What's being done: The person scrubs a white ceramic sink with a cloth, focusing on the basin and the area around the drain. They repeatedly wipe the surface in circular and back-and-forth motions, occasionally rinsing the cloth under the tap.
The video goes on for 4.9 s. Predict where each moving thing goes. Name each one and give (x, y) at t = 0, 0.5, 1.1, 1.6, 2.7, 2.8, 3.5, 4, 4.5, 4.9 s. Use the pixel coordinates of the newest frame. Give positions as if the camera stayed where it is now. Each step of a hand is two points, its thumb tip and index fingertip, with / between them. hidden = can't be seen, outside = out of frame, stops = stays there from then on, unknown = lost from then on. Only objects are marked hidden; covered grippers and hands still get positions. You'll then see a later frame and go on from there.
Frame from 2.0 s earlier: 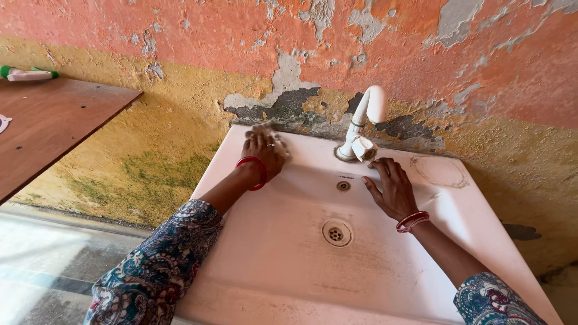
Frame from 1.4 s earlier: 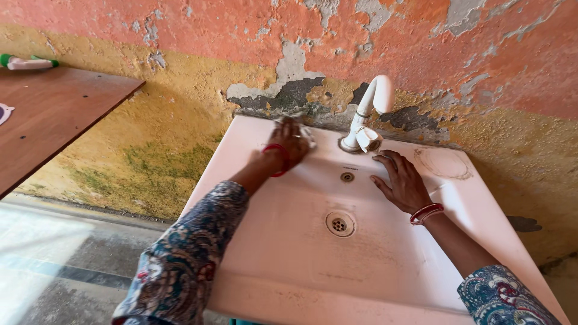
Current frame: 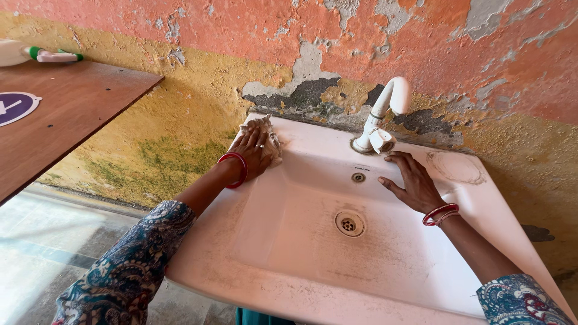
small grey-brown cloth: (265, 135) (353, 157) (357, 168) (340, 198) (283, 135) (279, 134) (240, 163) (257, 206) (292, 189) (291, 234)
left hand: (271, 155)/(264, 130) (349, 170)/(353, 146) (331, 172)/(367, 163) (326, 201)/(345, 196) (278, 154)/(272, 135) (278, 153)/(270, 131) (258, 192)/(248, 163) (256, 243)/(260, 216) (288, 209)/(292, 185) (282, 263)/(289, 232)
right hand: (381, 180)/(389, 158) (390, 171)/(387, 163) (410, 156)/(396, 165) (405, 163)/(395, 163) (395, 171)/(398, 161) (395, 172)/(397, 162) (392, 176)/(398, 161) stops

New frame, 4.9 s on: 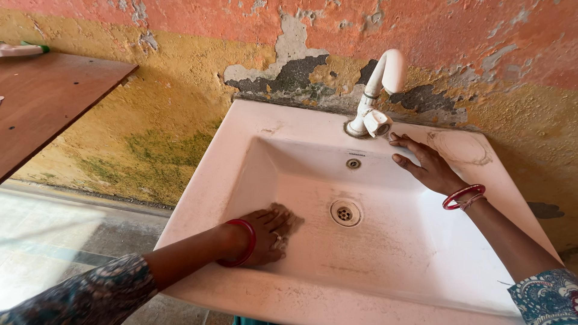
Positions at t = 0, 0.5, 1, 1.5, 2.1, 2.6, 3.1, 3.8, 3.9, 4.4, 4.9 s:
small grey-brown cloth: (288, 223) (366, 199) (421, 231) (344, 242) (432, 231) (350, 192) (324, 198) (274, 230) (266, 253) (295, 225) (303, 238)
left hand: (280, 254)/(287, 221) (354, 219)/(367, 196) (404, 253)/(423, 232) (329, 259)/(351, 243) (411, 256)/(437, 237) (339, 214)/(353, 193) (337, 145)/(338, 142) (330, 137)/(327, 144) (330, 137)/(327, 141) stops
right hand: (395, 158)/(394, 145) (395, 159)/(395, 142) (388, 160)/(388, 144) (390, 164)/(392, 143) (390, 167)/(394, 142) (390, 167)/(392, 142) (350, 189)/(361, 171) (287, 247)/(277, 231) (290, 270)/(273, 258) (309, 246)/(296, 236) (326, 264)/(309, 252)

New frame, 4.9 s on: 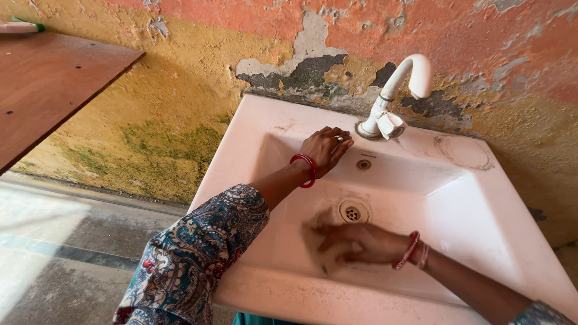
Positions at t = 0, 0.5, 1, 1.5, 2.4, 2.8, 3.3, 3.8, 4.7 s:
small grey-brown cloth: (323, 239) (392, 202) (431, 229) (449, 196) (514, 202) (517, 216) (391, 155) (442, 137) (370, 149)
left hand: (349, 142)/(347, 141) (351, 149)/(346, 139) (349, 153)/(347, 141) (351, 159)/(346, 138) (352, 163)/(345, 133) (353, 165)/(345, 134) (352, 163)/(346, 135) (355, 163)/(345, 134) (354, 152)/(345, 137)
right hand: (345, 265)/(328, 253) (388, 224)/(382, 194) (447, 247)/(435, 242) (449, 221)/(436, 202) (521, 223)/(506, 192) (522, 247)/(511, 214) (391, 153)/(386, 142) (426, 141)/(434, 140) (365, 172)/(365, 160)

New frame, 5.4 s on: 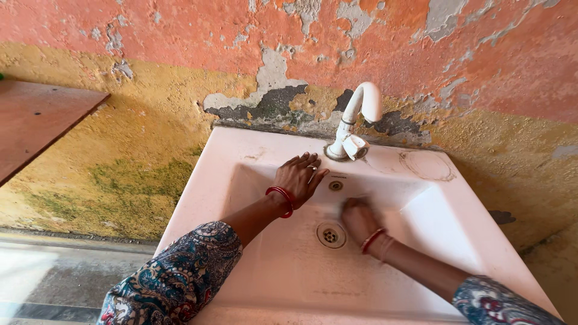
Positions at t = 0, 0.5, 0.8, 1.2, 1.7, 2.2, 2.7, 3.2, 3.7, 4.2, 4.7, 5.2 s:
small grey-brown cloth: (355, 204) (354, 172) (336, 171) (299, 151) (309, 168) (337, 148) (244, 133) (299, 149) (229, 153) (236, 166) (334, 165) (277, 159)
left hand: (325, 172)/(316, 161) (324, 170)/(318, 161) (334, 181)/(334, 150) (303, 147)/(285, 150) (309, 166)/(299, 148) (340, 153)/(329, 142) (255, 139)/(239, 123) (304, 151)/(293, 134) (239, 164)/(219, 143) (245, 186)/(230, 152) (337, 178)/(329, 146) (279, 177)/(278, 145)
right hand: (352, 211)/(352, 211) (360, 185)/(355, 170) (331, 191)/(338, 162) (359, 176)/(369, 156) (357, 183)/(369, 157) (360, 182)/(370, 154) (358, 180)/(369, 151) (358, 183)/(367, 152) (359, 183)/(368, 154) (360, 182)/(369, 155) (360, 183)/(370, 156) (372, 186)/(381, 149)

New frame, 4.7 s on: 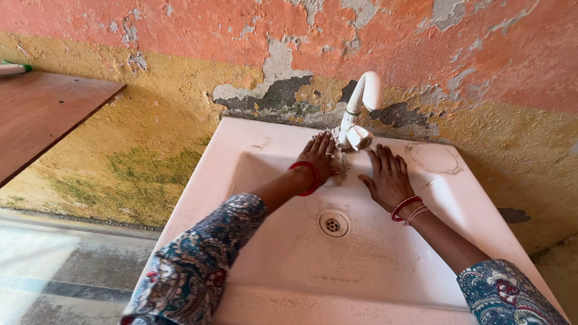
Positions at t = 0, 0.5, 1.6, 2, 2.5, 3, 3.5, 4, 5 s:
small grey-brown cloth: (337, 158) (282, 151) (253, 150) (258, 181) (336, 219) (346, 198) (329, 183) (320, 201) (290, 217)
left hand: (339, 170)/(332, 139) (283, 168)/(283, 137) (257, 160)/(239, 132) (255, 197)/(250, 163) (344, 224)/(348, 201) (330, 211)/(345, 194) (325, 188)/(334, 157) (324, 209)/(330, 188) (285, 238)/(286, 223)
right hand: (362, 176)/(373, 149) (374, 179)/(384, 143) (374, 180)/(384, 143) (373, 179)/(384, 142) (373, 181)/(385, 145) (373, 182)/(384, 146) (375, 181)/(386, 145) stops

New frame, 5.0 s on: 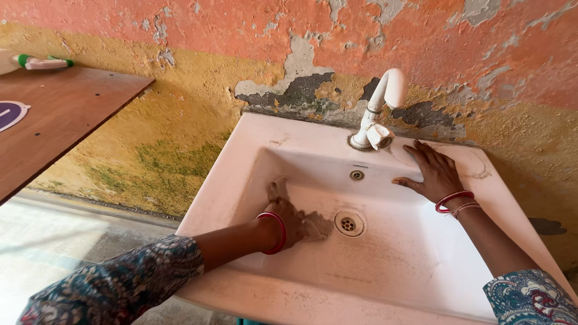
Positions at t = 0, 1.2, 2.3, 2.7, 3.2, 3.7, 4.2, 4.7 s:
small grey-brown cloth: (303, 217) (227, 209) (232, 198) (248, 160) (248, 212) (275, 232) (377, 223) (429, 278)
left hand: (296, 238)/(298, 222) (239, 243)/(235, 194) (238, 217)/(231, 174) (259, 176)/(252, 142) (251, 221)/(247, 205) (275, 257)/(287, 223) (383, 240)/(394, 213) (396, 297)/(438, 292)

